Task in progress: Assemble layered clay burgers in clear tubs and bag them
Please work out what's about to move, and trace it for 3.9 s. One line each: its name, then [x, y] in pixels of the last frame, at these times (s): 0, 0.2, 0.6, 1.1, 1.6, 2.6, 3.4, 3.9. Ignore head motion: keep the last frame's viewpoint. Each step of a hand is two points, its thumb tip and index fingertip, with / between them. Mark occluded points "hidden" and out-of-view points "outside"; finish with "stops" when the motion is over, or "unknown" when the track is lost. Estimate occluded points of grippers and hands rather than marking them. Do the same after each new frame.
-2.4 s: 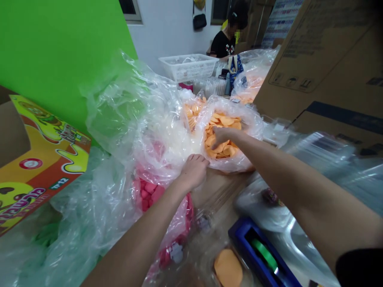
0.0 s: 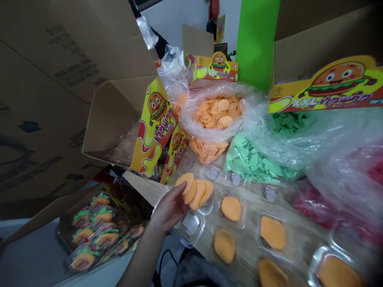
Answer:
bunch of orange clay discs: [195, 192] [210, 202] [212, 208] [256, 214] [238, 208] [242, 216] [216, 219] [214, 218]
orange clay disc: [184, 183] [194, 191] [185, 190] [203, 199] [206, 197] [207, 187] stops
orange clay disc: hidden hidden hidden hidden hidden [191, 220] [195, 211] [195, 211]
left hand: [187, 185]/[193, 184] [199, 194]/[205, 190] [183, 191]/[186, 186] [205, 193]/[207, 187] [207, 195]/[211, 191] [193, 245]/[198, 234] [198, 224]/[202, 211] [208, 225]/[205, 226]

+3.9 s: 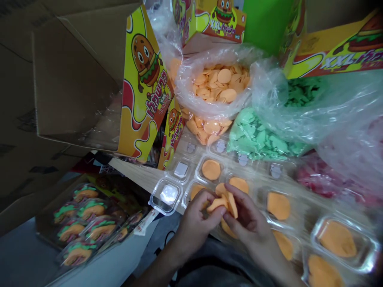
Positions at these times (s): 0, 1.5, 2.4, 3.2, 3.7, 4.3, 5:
bunch of orange clay discs: [226, 201] [242, 191] [170, 190] hidden hidden hidden hidden
orange clay disc: [217, 205] [183, 165] stops
left hand: [220, 208]/[216, 209] [196, 178]/[190, 163] [171, 209]/[174, 199] outside outside outside outside
right hand: [225, 212]/[228, 187] [249, 192]/[246, 177] [244, 203]/[237, 194] outside unknown

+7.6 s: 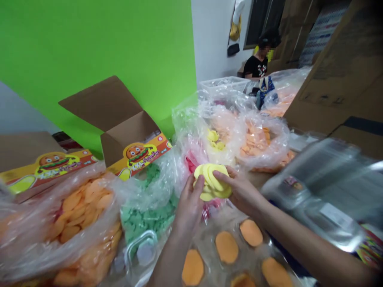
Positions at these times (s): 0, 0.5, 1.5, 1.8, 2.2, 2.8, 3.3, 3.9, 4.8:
bunch of yellow clay discs: [212, 181] outside [243, 270] [236, 269] [223, 274] [235, 260] [239, 256] [253, 240] [262, 248]
yellow clay disc: hidden hidden outside outside outside [187, 283] [196, 268] stops
yellow clay disc: hidden hidden hidden hidden hidden hidden hidden [220, 264] [232, 244]
left hand: [203, 177]/[205, 168] outside/[176, 283] outside outside outside/[162, 286] outside outside/[205, 279] [211, 253]/[212, 249] [238, 250]/[238, 236]
right hand: [216, 172]/[214, 169] outside/[185, 274] [240, 263]/[239, 254] [232, 263]/[233, 250] [218, 266]/[219, 254] [233, 250]/[232, 244] [238, 247]/[236, 240] [254, 230]/[249, 224] [271, 238]/[259, 229]

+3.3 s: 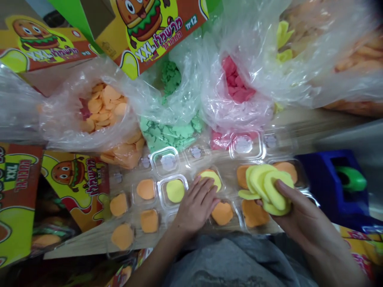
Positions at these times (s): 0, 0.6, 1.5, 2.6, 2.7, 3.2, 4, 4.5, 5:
bunch of yellow clay discs: [267, 188] [301, 182] [316, 194] [345, 238] [351, 237] [382, 240] outside outside [345, 228]
yellow clay disc: hidden [241, 189] [252, 179] hidden hidden [252, 174] stops
yellow clay disc: hidden hidden hidden hidden hidden hidden [326, 196] [311, 210] hidden
left hand: [218, 200]/[219, 191] [238, 179]/[237, 175] [276, 186]/[279, 173] [294, 193]/[296, 186] [291, 193]/[291, 187] [291, 179]/[292, 176] [318, 187]/[309, 184] [314, 230]/[308, 215] [305, 200]/[296, 196]
right hand: [273, 182]/[267, 175] [312, 174]/[301, 166] [349, 191]/[320, 175] [356, 238]/[334, 220] [365, 238]/[345, 221] outside/[376, 222] outside outside [355, 215]/[331, 203]

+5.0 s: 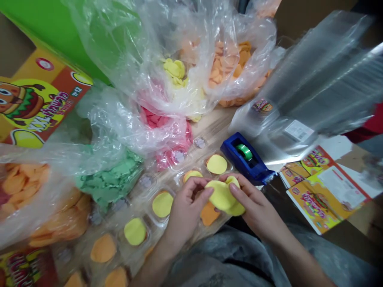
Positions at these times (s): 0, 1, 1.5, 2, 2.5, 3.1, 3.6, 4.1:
bunch of yellow clay discs: [230, 197] [238, 189] [236, 191] [236, 193] [198, 202] [206, 189] [190, 201] [149, 237]
yellow clay disc: [218, 194] [207, 207] [207, 208] [211, 208] [200, 215] [180, 229] [180, 229] hidden
yellow clay disc: hidden hidden hidden hidden hidden [186, 234] [180, 237] [152, 257]
left hand: [208, 188]/[205, 187] [217, 236]/[214, 218] [214, 235]/[211, 222] [221, 238]/[215, 205] [192, 204]/[182, 183] [182, 235]/[183, 230] [176, 238]/[182, 226] [139, 238]/[146, 226]
right hand: [231, 185]/[223, 182] [239, 179]/[234, 174] [236, 181]/[231, 178] [235, 184]/[231, 180] [201, 192]/[194, 179] [204, 189]/[201, 181] [196, 193]/[184, 187] [148, 238]/[150, 214]

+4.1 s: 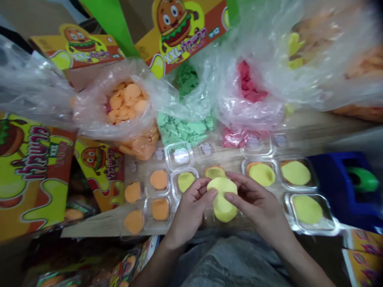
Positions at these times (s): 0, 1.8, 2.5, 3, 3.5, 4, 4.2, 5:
bunch of yellow clay discs: [221, 194] hidden hidden hidden hidden [189, 215] stops
small bunch of yellow clay discs: hidden hidden hidden [308, 38] outside [206, 174] [203, 195] [206, 182]
yellow clay disc: hidden hidden hidden hidden hidden [191, 148] [121, 175] [157, 182]

